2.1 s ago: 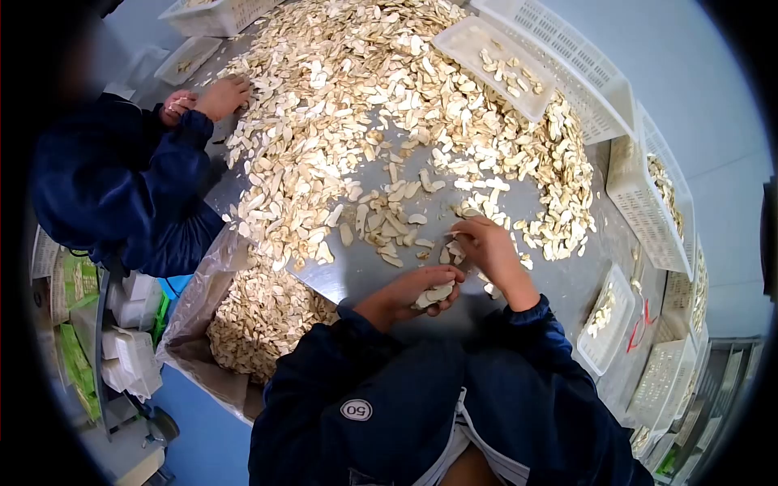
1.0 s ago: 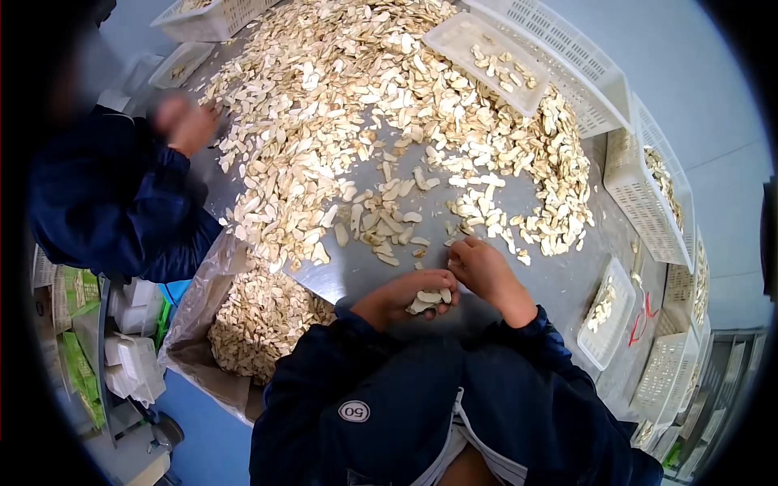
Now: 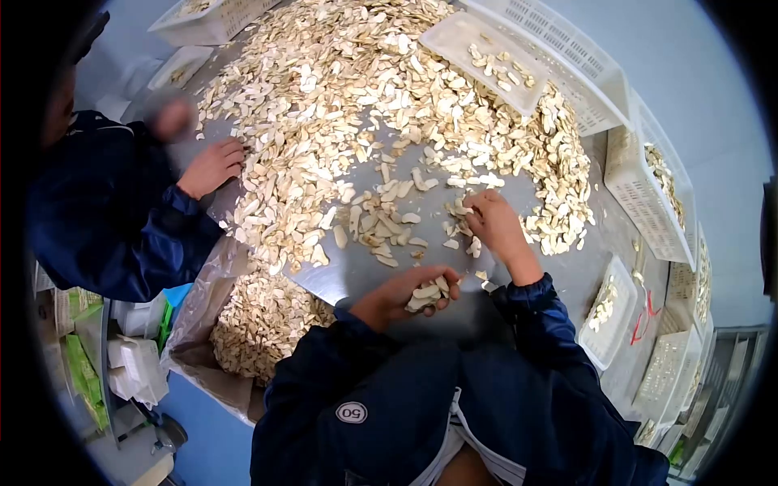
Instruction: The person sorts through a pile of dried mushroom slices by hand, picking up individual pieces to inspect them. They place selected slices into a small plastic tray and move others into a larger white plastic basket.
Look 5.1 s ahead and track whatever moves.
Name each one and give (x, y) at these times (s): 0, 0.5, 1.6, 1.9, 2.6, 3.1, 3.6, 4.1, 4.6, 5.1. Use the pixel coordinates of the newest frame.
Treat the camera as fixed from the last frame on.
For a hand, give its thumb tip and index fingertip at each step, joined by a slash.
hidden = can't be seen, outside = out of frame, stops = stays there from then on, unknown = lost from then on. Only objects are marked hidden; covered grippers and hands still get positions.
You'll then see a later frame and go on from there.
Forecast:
right hand: (471, 213)/(470, 202) (466, 205)/(465, 200) (471, 235)/(475, 233) (474, 231)/(477, 230) (474, 251)/(471, 242) (491, 229)/(488, 220) (495, 211)/(491, 204) (495, 210)/(495, 203) (479, 238)/(470, 239) (476, 237)/(474, 223)

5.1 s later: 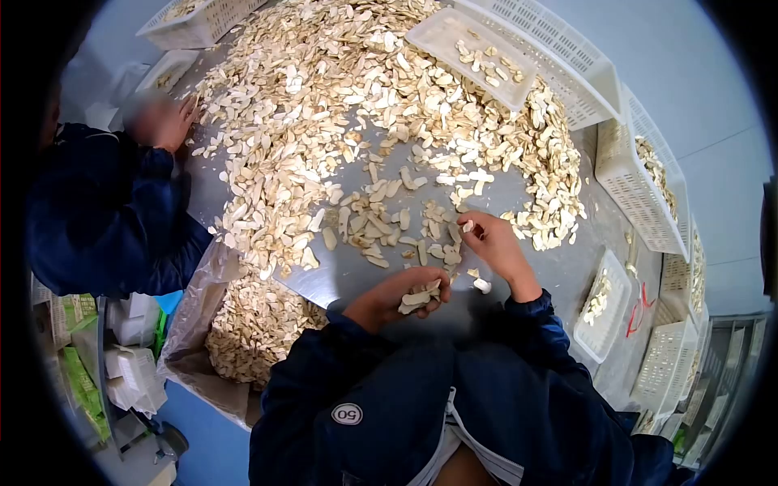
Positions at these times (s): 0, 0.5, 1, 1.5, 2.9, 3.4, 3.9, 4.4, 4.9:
handful of dried mushroom slices: (419, 296) (420, 299) (419, 298) (421, 291) (628, 312) hidden hidden hidden hidden
left hand: (435, 268)/(445, 285) (439, 277)/(439, 295) (437, 278)/(445, 284) (435, 267)/(446, 280) (644, 278)/(638, 279) (540, 233)/(544, 235) (506, 306)/(507, 300) (503, 293)/(510, 283) (455, 264)/(458, 253)
right hand: (466, 235)/(464, 220) (458, 238)/(458, 225) (464, 232)/(459, 228) (459, 248)/(453, 246) (535, 285)/(530, 276) (548, 280)/(537, 273) (542, 273)/(533, 269) stops

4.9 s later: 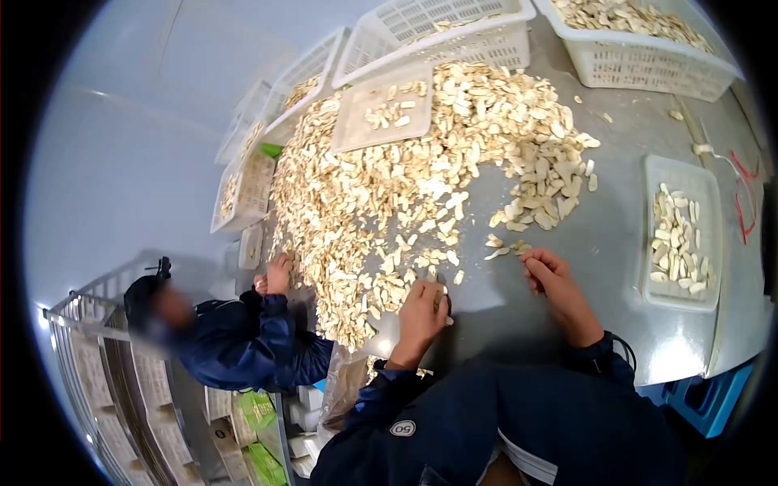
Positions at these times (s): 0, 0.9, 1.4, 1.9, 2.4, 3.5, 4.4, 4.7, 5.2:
left hand: (444, 297)/(442, 287) (434, 251)/(426, 239) (359, 258)/(356, 254) (399, 179)/(380, 173) (439, 176)/(427, 163) (448, 203)/(446, 199) (459, 213)/(459, 197) (455, 234)/(456, 227) (435, 219)/(434, 209)
right hand: (529, 260)/(521, 261) (527, 262)/(520, 262) (526, 264)/(520, 264) (526, 267)/(518, 266) (524, 268)/(518, 266) (527, 262)/(516, 255) (532, 258)/(516, 259) (530, 264)/(513, 259) (526, 274)/(512, 246)

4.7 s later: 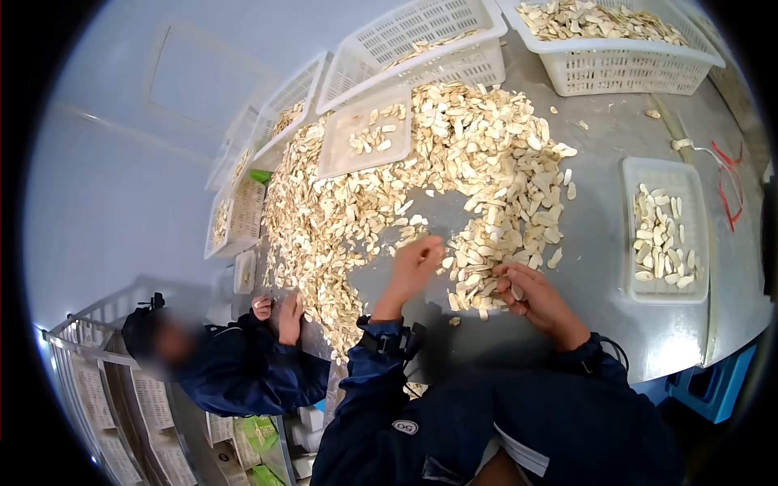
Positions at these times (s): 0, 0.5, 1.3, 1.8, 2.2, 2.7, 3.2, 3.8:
oblong dried mushroom slice: hidden hidden (449, 256) (494, 277) (495, 277) (495, 276) (493, 281) (484, 282)
left hand: (439, 252)/(439, 245) (420, 238)/(418, 229) (444, 261)/(443, 251) (491, 286)/(494, 273) (492, 287)/(493, 272) (492, 291)/(495, 277) (491, 293)/(489, 270) (480, 290)/(481, 265)
right hand: (511, 276)/(495, 272) (508, 286)/(493, 260) (510, 290)/(499, 260) (500, 282)/(494, 270) (501, 286)/(495, 268) (499, 286)/(493, 281) (497, 291)/(494, 290) (503, 286)/(497, 284)

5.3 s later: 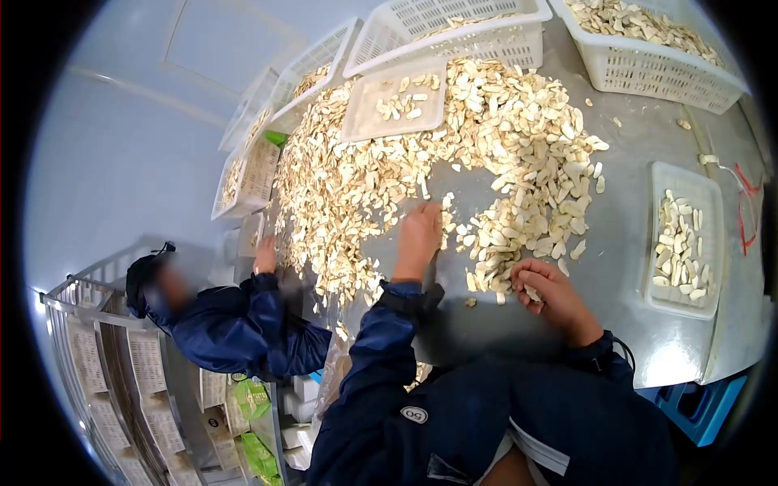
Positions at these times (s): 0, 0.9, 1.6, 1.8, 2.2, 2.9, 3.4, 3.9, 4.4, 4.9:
left hand: (437, 212)/(437, 210) (459, 235)/(460, 234) (437, 232)/(440, 228) (437, 243)/(435, 237) (438, 252)/(436, 246) (463, 269)/(459, 255) (449, 265)/(449, 255) (436, 266)/(433, 256) (458, 273)/(454, 267) (419, 255)/(419, 248)
right hand: (521, 276)/(513, 276) (523, 269)/(509, 266) (527, 263)/(512, 268) (530, 262)/(515, 268) (533, 261)/(522, 261) (532, 262)/(523, 260) (532, 263)/(523, 259) (518, 272)/(506, 276) (526, 266)/(513, 269) (514, 276)/(501, 284)

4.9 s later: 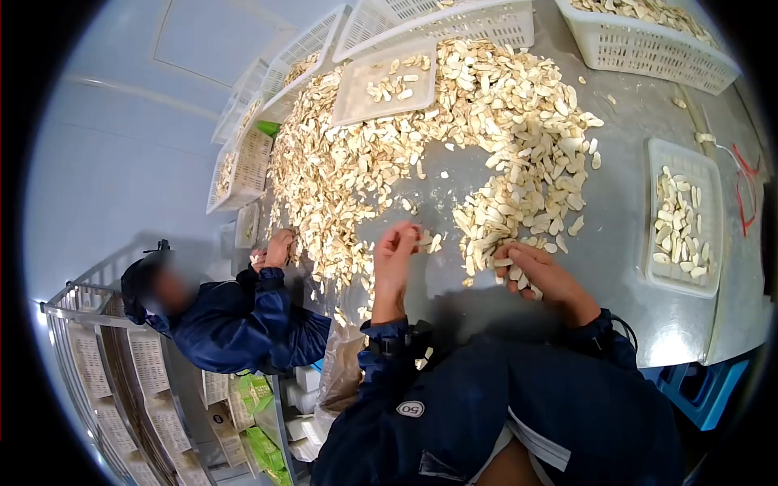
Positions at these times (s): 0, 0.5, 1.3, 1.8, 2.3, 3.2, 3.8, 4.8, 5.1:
small bunch of dried mushroom slices: (519, 276) (527, 269) (527, 269) (527, 269) (528, 267) (529, 266) (529, 265) (531, 260) (530, 257)
pale dried mushroom slice: hidden hidden hidden hidden (451, 224) (432, 221) (433, 221) hidden hidden
left hand: (414, 234)/(414, 227) (423, 248)/(420, 237) (418, 245)/(418, 239) (432, 240)/(432, 224) (442, 231)/(438, 222) (437, 228)/(429, 234) (435, 227)/(433, 219) (480, 228)/(502, 231) (459, 220)/(489, 207)
right hand: (512, 252)/(498, 260) (519, 248)/(505, 249) (519, 245)/(508, 255) (520, 249)/(507, 251) (520, 248)/(508, 251) (523, 246)/(507, 248) (523, 245)/(509, 248) (531, 241)/(512, 236) (532, 229)/(515, 236)

